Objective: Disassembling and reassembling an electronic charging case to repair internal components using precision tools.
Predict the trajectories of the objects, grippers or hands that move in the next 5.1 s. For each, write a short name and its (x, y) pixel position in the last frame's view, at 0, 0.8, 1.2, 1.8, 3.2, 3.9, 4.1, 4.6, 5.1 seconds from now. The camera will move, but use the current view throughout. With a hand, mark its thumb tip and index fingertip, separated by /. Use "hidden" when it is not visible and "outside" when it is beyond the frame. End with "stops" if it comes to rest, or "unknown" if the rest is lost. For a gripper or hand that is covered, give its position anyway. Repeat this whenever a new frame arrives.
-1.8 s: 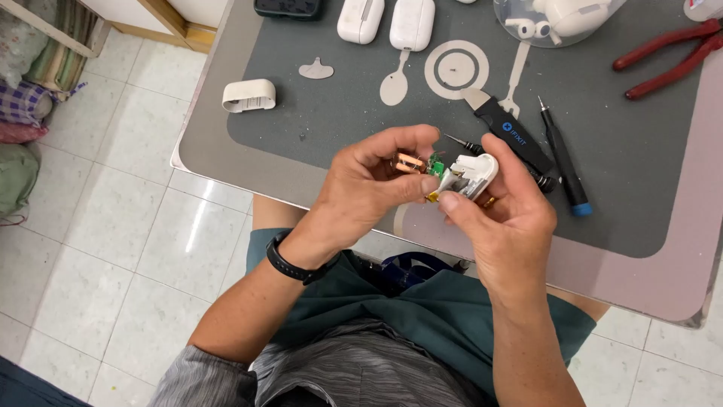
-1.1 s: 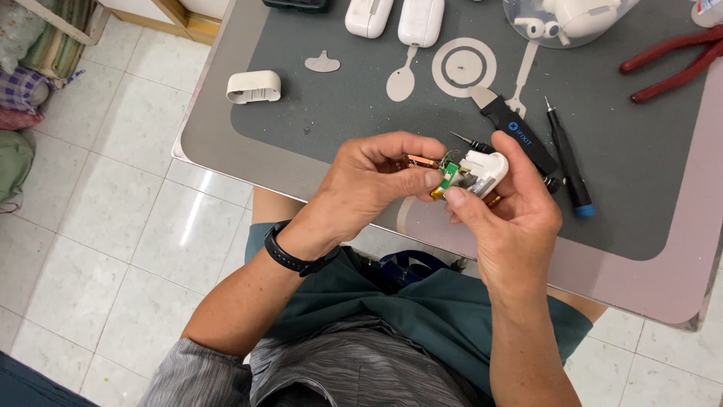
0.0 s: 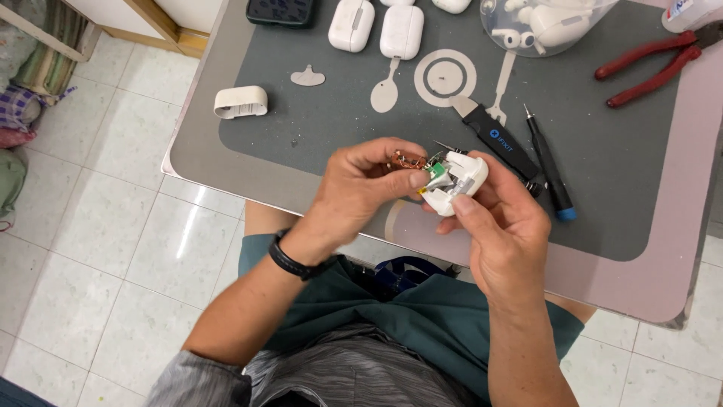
white earbud case inner body with green circuit board: (454, 182) (460, 181) (468, 190) (458, 190) (458, 185) (464, 192) stops
left hand: (423, 181)/(426, 157) (412, 168)/(413, 153) (431, 174)/(454, 170) (438, 190)/(425, 183) (426, 183)/(419, 193) (441, 195)/(428, 209) (439, 194)/(436, 198) (438, 196)/(449, 164) (449, 191)/(461, 178)
right hand: (459, 199)/(471, 154) (467, 201)/(483, 153) (484, 206)/(488, 149) (463, 213)/(486, 158) (453, 209)/(481, 161) (457, 214)/(479, 163) (458, 216)/(476, 168) (454, 219)/(476, 175) (453, 216)/(481, 161)

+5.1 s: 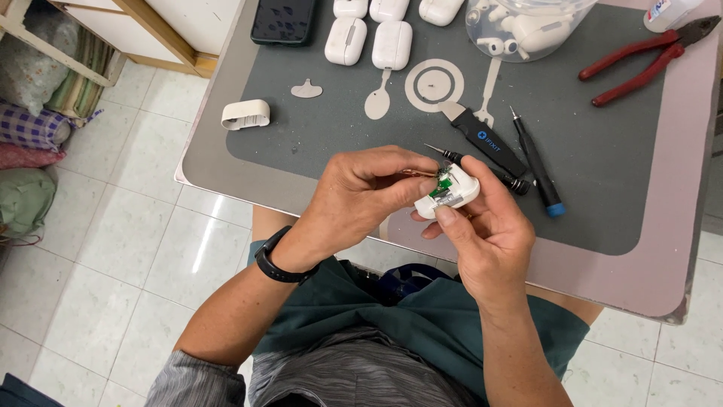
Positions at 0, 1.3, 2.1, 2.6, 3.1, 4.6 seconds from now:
left hand: (430, 186)/(442, 174) (430, 184)/(442, 166) (439, 187)/(446, 182) (426, 187)/(448, 172) (434, 201)/(454, 180) (447, 187)/(455, 176)
right hand: (441, 213)/(466, 161) (443, 213)/(470, 160) (443, 213)/(468, 162) (447, 211)/(477, 158) (457, 205)/(474, 167) (480, 182)/(471, 176)

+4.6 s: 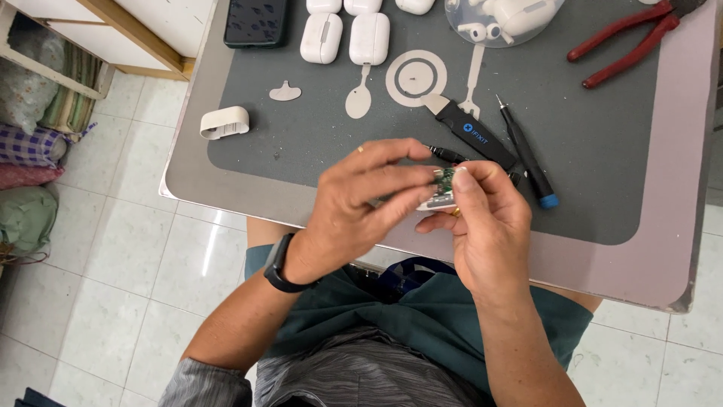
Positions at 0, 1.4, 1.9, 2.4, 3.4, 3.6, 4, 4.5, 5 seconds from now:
white earbud case inner body with green circuit board: (443, 189) (450, 176) (449, 171) (448, 173) (448, 185) (444, 191) (446, 196) (444, 203) (440, 206)
left hand: (428, 188)/(435, 177) (433, 196)/(428, 197) (439, 203)/(427, 196) (436, 197)/(436, 195) (430, 192)/(448, 184) (432, 189)/(440, 166) (433, 195)/(444, 176) (424, 212)/(432, 190) (415, 206)/(430, 213)
right hand: (465, 179)/(457, 173) (474, 180)/(453, 153) (468, 180)/(454, 149) (468, 183)/(454, 151) (474, 182)/(445, 157) (475, 183)/(444, 165) (473, 189)/(445, 169) (434, 219)/(443, 158) (434, 216)/(447, 152)

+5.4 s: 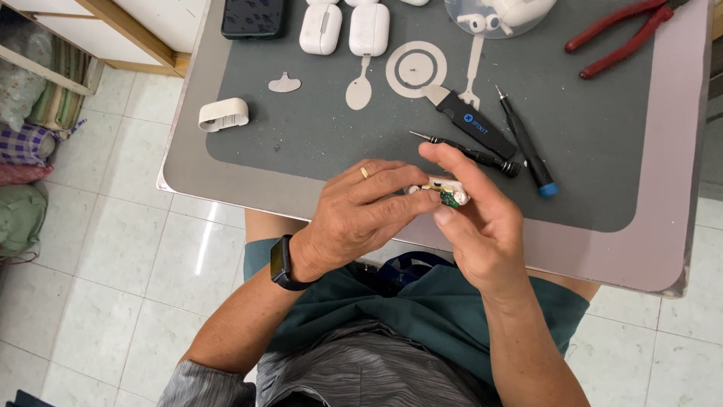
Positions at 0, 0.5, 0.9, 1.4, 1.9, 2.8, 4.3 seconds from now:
white earbud case inner body with green circuit board: (443, 192) (438, 198) (438, 198) (430, 205) (409, 193) (401, 180) (361, 159)
left hand: (423, 199)/(434, 197) (425, 204)/(424, 183) (429, 218)/(427, 184) (415, 227)/(424, 186) (395, 216)/(399, 183) (395, 198)/(400, 167) (348, 175)/(350, 154)
right hand: (440, 208)/(439, 146) (441, 213)/(443, 149) (437, 214)/(452, 143) (432, 227)/(462, 140) (416, 216)/(429, 165) (414, 181)/(406, 167) (489, 162)/(489, 144)

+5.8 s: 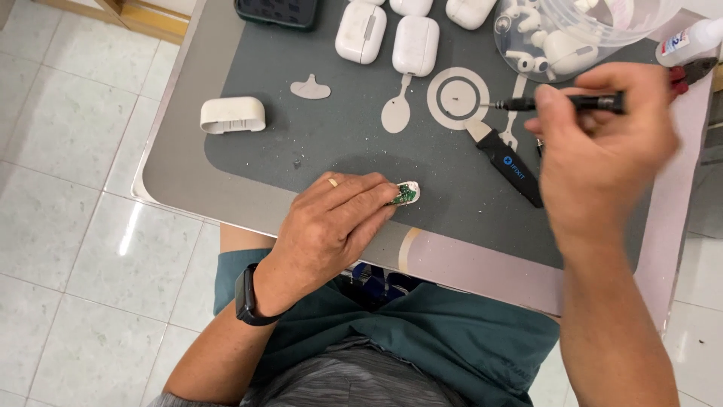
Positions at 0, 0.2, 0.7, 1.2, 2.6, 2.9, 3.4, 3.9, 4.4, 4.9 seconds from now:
black precision screwdriver with silver rings: (556, 103) (540, 99) (521, 99) (552, 153) (510, 176) (510, 177) (510, 180) (507, 188) (494, 201) (481, 196)
right hand: (543, 85)/(582, 84) (530, 78)/(560, 93) (519, 84)/(545, 84) (568, 123)/(599, 110) (505, 150)/(544, 139) (502, 151)/(543, 140) (501, 155)/(541, 147) (501, 167)/(532, 156) (488, 184)/(491, 189) (435, 191)/(482, 172)

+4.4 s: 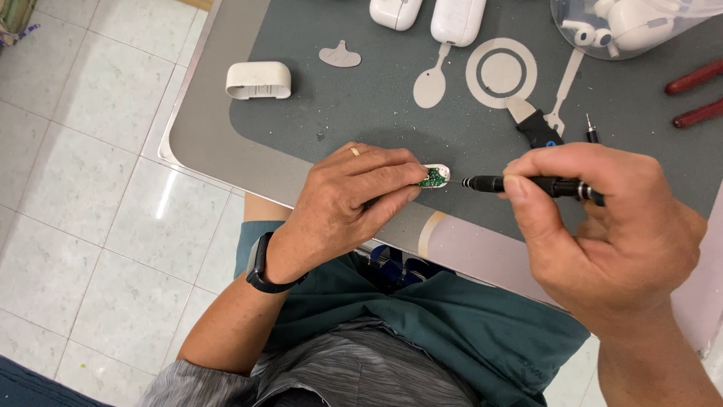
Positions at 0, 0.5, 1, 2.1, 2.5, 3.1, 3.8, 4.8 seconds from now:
black precision screwdriver with silver rings: (531, 185) (516, 180) (500, 185) (502, 193) (480, 192) (499, 189) (493, 187) (498, 169)
right hand: (526, 166)/(529, 171) (465, 170)/(521, 152) (502, 181)/(474, 151) (456, 161)/(460, 140) (494, 182)/(437, 147) (451, 163)/(464, 146) (446, 160)/(457, 136) (477, 158)/(470, 104)

